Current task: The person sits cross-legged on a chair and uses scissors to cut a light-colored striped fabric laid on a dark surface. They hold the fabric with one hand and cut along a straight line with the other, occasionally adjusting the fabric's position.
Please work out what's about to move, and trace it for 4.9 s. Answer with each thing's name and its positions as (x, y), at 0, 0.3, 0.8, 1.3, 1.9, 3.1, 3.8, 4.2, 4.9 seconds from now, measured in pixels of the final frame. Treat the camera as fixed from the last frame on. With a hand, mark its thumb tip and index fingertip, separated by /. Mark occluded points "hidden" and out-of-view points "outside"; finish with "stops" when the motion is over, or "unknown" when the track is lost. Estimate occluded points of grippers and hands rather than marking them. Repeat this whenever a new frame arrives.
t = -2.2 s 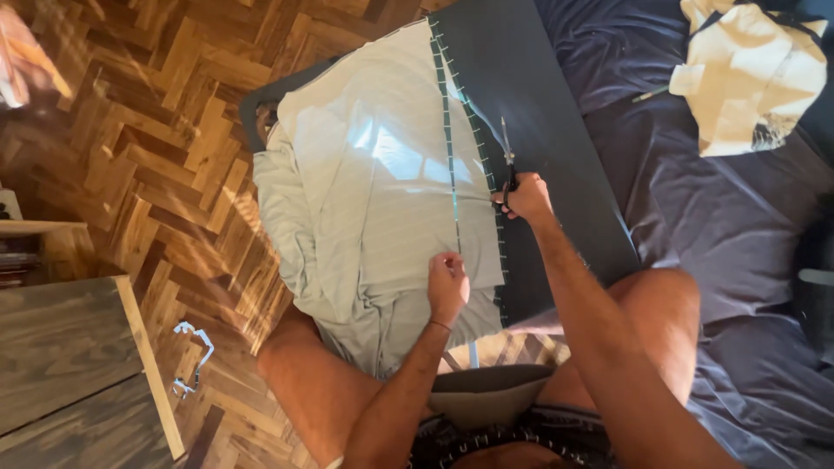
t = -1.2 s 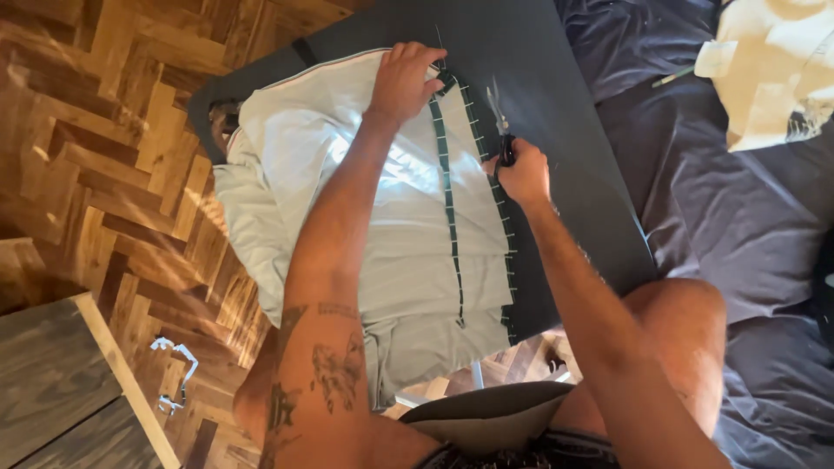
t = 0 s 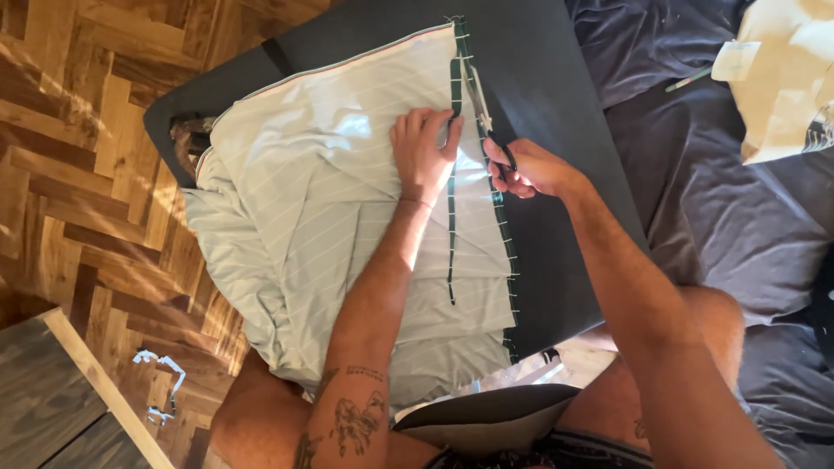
black-handled scissors: (486, 125) (487, 120) (487, 117) (486, 119) (489, 129) (487, 117) (495, 123) (494, 116) (485, 105)
left hand: (463, 117)/(452, 114) (459, 116)/(452, 115) (459, 114)/(453, 114) (459, 114)/(452, 112) (465, 73)/(467, 76) (456, 74)/(458, 76) stops
right hand: (481, 141)/(495, 175) (478, 144)/(496, 171) (477, 140)/(496, 170) (479, 144)/(498, 173) (485, 143)/(504, 182) (480, 135)/(504, 168) (495, 138)/(512, 176) (494, 130)/(514, 168) (478, 116)/(497, 159)

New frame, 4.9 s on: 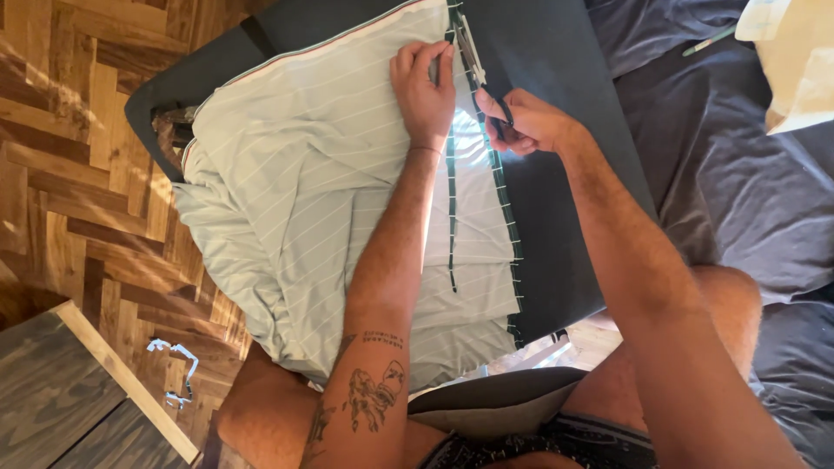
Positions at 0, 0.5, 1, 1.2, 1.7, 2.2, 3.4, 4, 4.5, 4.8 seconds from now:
black-handled scissors: (481, 79) (474, 76) (473, 71) (472, 66) (473, 65) (473, 63) (531, 68) (479, 61) (472, 52) (476, 49)
dark green fabric strip: (451, 167) (452, 168) (452, 165) (452, 167) (452, 167) (453, 166) (438, 153) stops
left hand: (449, 49)/(447, 43) (449, 50)/(447, 46) (447, 50)/(446, 47) (445, 51)/(445, 49) (446, 51)/(445, 48) (446, 51)/(445, 49) outside stops
right hand: (473, 92)/(495, 139) (466, 88)/(485, 134) (470, 84)/(486, 128) (466, 80)/(484, 123) (467, 77)/(484, 120) (463, 77)/(485, 114) (530, 86)/(535, 130) (485, 63)/(490, 125) (475, 58)/(483, 113) (471, 64)/(497, 107)

